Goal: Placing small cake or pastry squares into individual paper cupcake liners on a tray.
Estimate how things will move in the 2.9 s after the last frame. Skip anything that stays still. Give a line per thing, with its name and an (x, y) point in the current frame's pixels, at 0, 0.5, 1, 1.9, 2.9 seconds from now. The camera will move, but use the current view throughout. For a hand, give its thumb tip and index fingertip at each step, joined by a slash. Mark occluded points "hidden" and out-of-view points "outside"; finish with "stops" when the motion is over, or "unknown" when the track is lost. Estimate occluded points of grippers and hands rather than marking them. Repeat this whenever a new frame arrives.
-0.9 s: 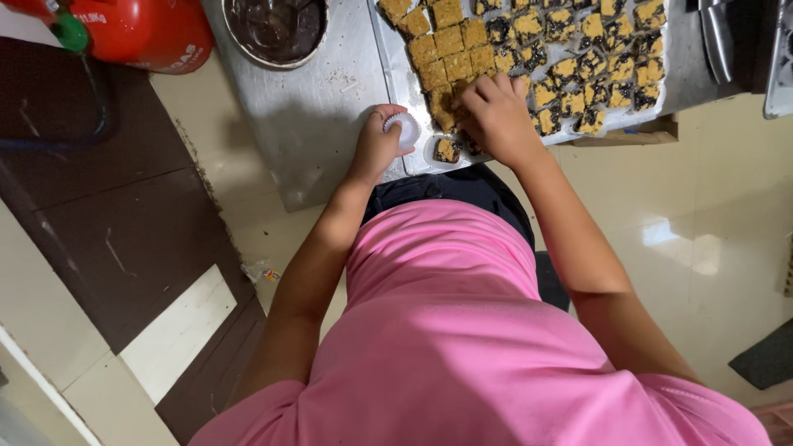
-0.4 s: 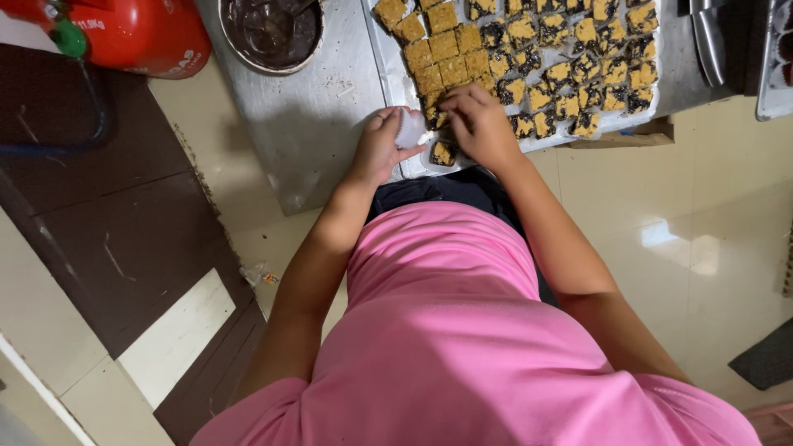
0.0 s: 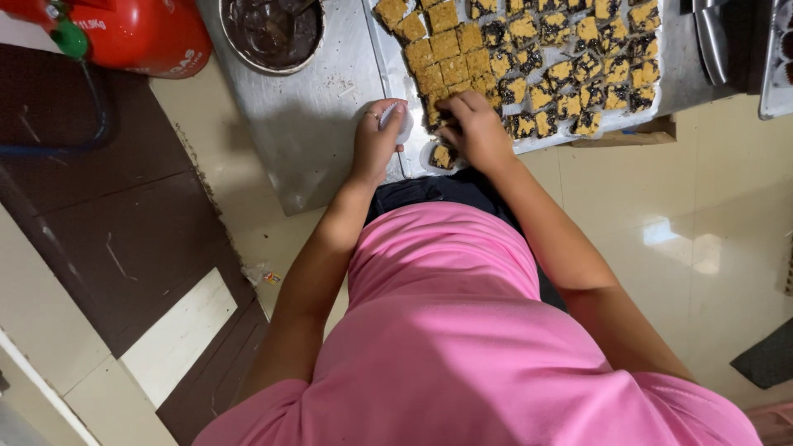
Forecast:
white paper cupcake liner: (398, 123) (412, 118) (406, 116) (423, 122) (432, 140)
chocolate-coated pastry square: (441, 116) (453, 95) (445, 100) (439, 112) (454, 103)
left hand: (400, 109)/(404, 107) (401, 99)/(417, 96) (390, 93)/(407, 96) (415, 98)/(437, 95) (439, 112)/(448, 107)
right hand: (440, 134)/(441, 105) (471, 84)/(458, 91) (461, 87)/(447, 91) (444, 108)/(454, 98) (466, 92)/(466, 91)

